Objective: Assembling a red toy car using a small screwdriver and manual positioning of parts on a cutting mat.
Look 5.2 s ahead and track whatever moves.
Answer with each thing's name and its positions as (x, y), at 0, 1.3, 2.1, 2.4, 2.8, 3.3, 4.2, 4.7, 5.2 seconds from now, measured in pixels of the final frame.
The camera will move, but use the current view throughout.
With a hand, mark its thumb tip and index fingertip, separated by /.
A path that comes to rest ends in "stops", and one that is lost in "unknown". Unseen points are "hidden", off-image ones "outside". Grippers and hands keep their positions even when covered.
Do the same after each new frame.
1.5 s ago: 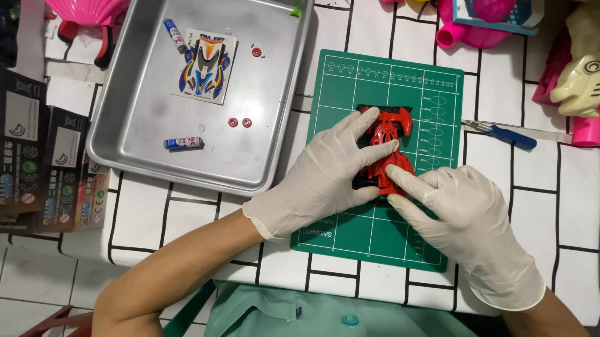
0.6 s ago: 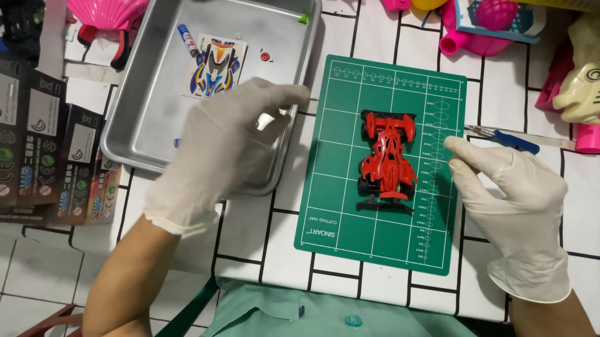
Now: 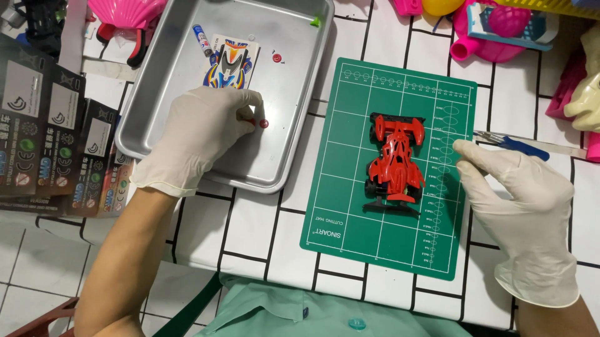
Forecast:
small red roller: (251, 122) (357, 117) (375, 115) (374, 115) (374, 115) (372, 116) (373, 121) stops
left hand: (247, 127)/(257, 127) (352, 124)/(367, 116) (369, 118)/(382, 109) (368, 119)/(381, 109) (369, 115)/(381, 110) (368, 117)/(382, 111) (363, 123)/(380, 119) (361, 118)/(388, 100) (375, 120)/(380, 111)

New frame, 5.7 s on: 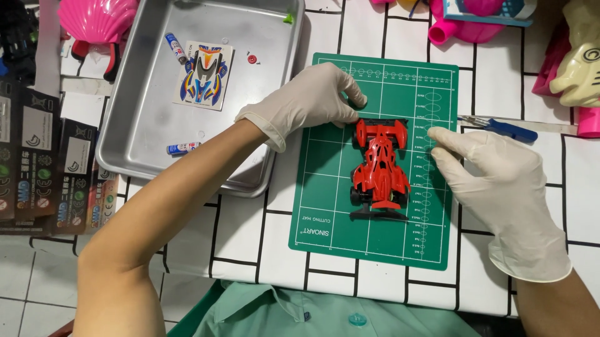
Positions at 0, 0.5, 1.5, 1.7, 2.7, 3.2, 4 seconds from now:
small red roller: hidden hidden (243, 128) (243, 128) (346, 145) (407, 156) (435, 131)
left hand: (360, 120)/(365, 107) (360, 120)/(358, 120) (303, 67)/(309, 63) (244, 100)/(257, 85) (258, 105)/(266, 88) (400, 160)/(411, 95) (232, 93)/(219, 83)
right hand: (438, 146)/(435, 133) (439, 146)/(437, 136) (441, 148)/(441, 136) (440, 147)/(437, 136) (438, 147)/(434, 138) (398, 171)/(418, 148) (436, 125)/(445, 117)

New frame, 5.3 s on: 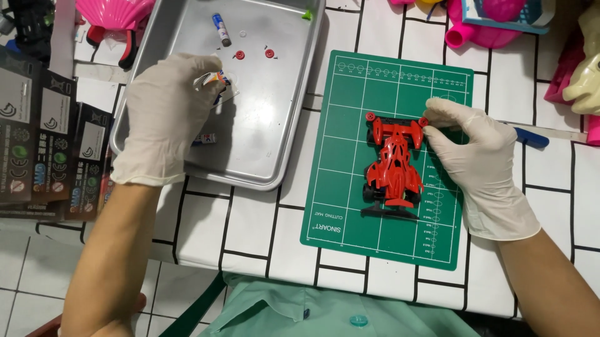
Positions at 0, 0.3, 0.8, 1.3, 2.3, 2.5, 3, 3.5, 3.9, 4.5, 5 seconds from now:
small red roller: (270, 53) (270, 53) (293, 61) (318, 69) (419, 170) (420, 172) (433, 200) (415, 220) stops
blue and silver battery: (221, 30) (274, 17) stops
left hand: (219, 80)/(219, 64) (261, 60)/(261, 34) (258, 48)/(269, 46) (318, 73)/(327, 22) (404, 170)/(436, 97) (407, 172)/(438, 100) (396, 158)/(426, 104) (388, 171)/(413, 121) (387, 175)/(416, 127) (335, 78)/(354, 29) (233, 56)/(237, 21)
right hand: (426, 123)/(429, 104) (441, 121)/(446, 98) (459, 121)/(465, 101) (455, 126)/(465, 115) (417, 167)/(434, 159) (419, 166)/(434, 161) (433, 205)/(441, 194) (422, 223)/(428, 221) (420, 219)/(425, 221) (433, 217)/(448, 201) (441, 183)/(448, 168)

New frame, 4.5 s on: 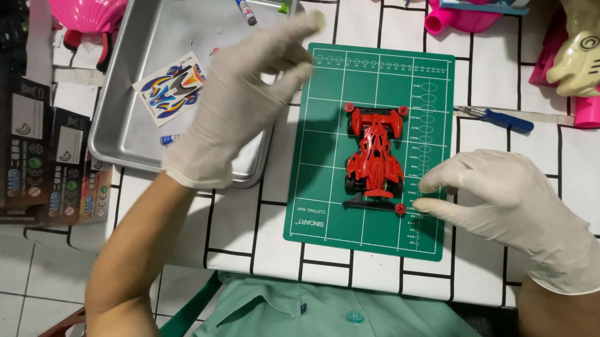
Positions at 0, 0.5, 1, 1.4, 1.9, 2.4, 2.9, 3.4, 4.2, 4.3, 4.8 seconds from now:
red toy car: (375, 157) (375, 157) (375, 157) (375, 157) (375, 157) (375, 157) (375, 157) (375, 157) (375, 126) stops
small red roller: (349, 108) (349, 108) (349, 108) (349, 108) (349, 108) (349, 108) (349, 108) (349, 108) (348, 77) stops
small red roller: (403, 111) (403, 111) (403, 111) (403, 111) (403, 111) (403, 111) (403, 111) (403, 111) (401, 79) stops
small red roller: (400, 209) (400, 209) (400, 209) (400, 209) (400, 209) (400, 209) (400, 209) (400, 209) (401, 174) stops
small red roller: (216, 51) (219, 53) (232, 55) (247, 57) (307, 130) (341, 206) (345, 204) (343, 204) (347, 172) stops
left hand: (307, 71)/(317, 19) (213, 54)/(215, 18) (210, 53)/(222, 22) (242, 55)/(253, 22) (307, 133)/(320, 91) (336, 209)/(353, 157) (334, 204)/(354, 153) (336, 203)/(351, 141) (340, 173)/(353, 110) (341, 167)/(353, 110) (284, 86)/(288, 36)
right hand: (416, 208)/(429, 191) (423, 173)/(429, 157) (424, 169)/(427, 151) (422, 167)/(426, 149) (422, 164)/(427, 145) (421, 161)/(425, 144) (422, 161)/(427, 145) (421, 160)/(427, 146) (422, 163)/(426, 147) (423, 162)/(427, 147) (464, 131)/(461, 118)

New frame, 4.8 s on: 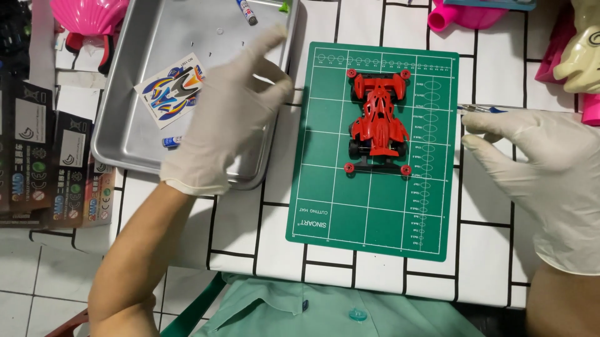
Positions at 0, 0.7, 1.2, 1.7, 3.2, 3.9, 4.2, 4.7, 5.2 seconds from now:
blue-handled screwdriver: (492, 110) (506, 116) (506, 116) (482, 124) (432, 162) (427, 163) (421, 163) (382, 160) (347, 162)
tiny dark screw: hidden hidden hidden hidden (375, 162) (374, 165) (364, 166) (352, 163) (346, 166)
left hand: (286, 86)/(289, 35) (231, 42)/(235, 40) (244, 36)/(259, 39) (352, 128)/(362, 113) (374, 166)/(386, 128) (374, 169)/(385, 128) (372, 171)/(384, 132) (335, 156)/(342, 145) (341, 164)/(351, 156)
right hand: (470, 130)/(467, 116) (519, 120)/(520, 93) (508, 123)/(504, 102) (476, 126)/(476, 110) (425, 170)/(446, 149) (432, 174)/(456, 142) (426, 176)/(449, 139) (398, 163)/(415, 133) (377, 157)/(371, 139)

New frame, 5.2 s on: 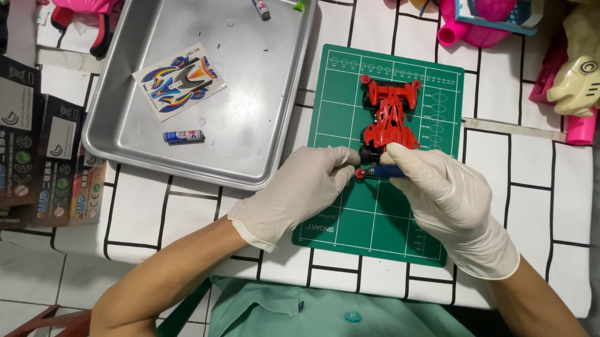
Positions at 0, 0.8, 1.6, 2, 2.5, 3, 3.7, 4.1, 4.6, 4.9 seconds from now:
left hand: (352, 169)/(360, 161) (355, 176)/(362, 168) (358, 175)/(364, 175) stops
right hand: (391, 165)/(393, 147) (387, 167)/(386, 150) (398, 162)/(387, 145) (380, 174)/(389, 149) (398, 162)/(381, 154) (388, 172)/(386, 153) (390, 170)/(386, 159) (377, 178)/(383, 161) (380, 181)/(382, 163) (382, 174)/(388, 157)

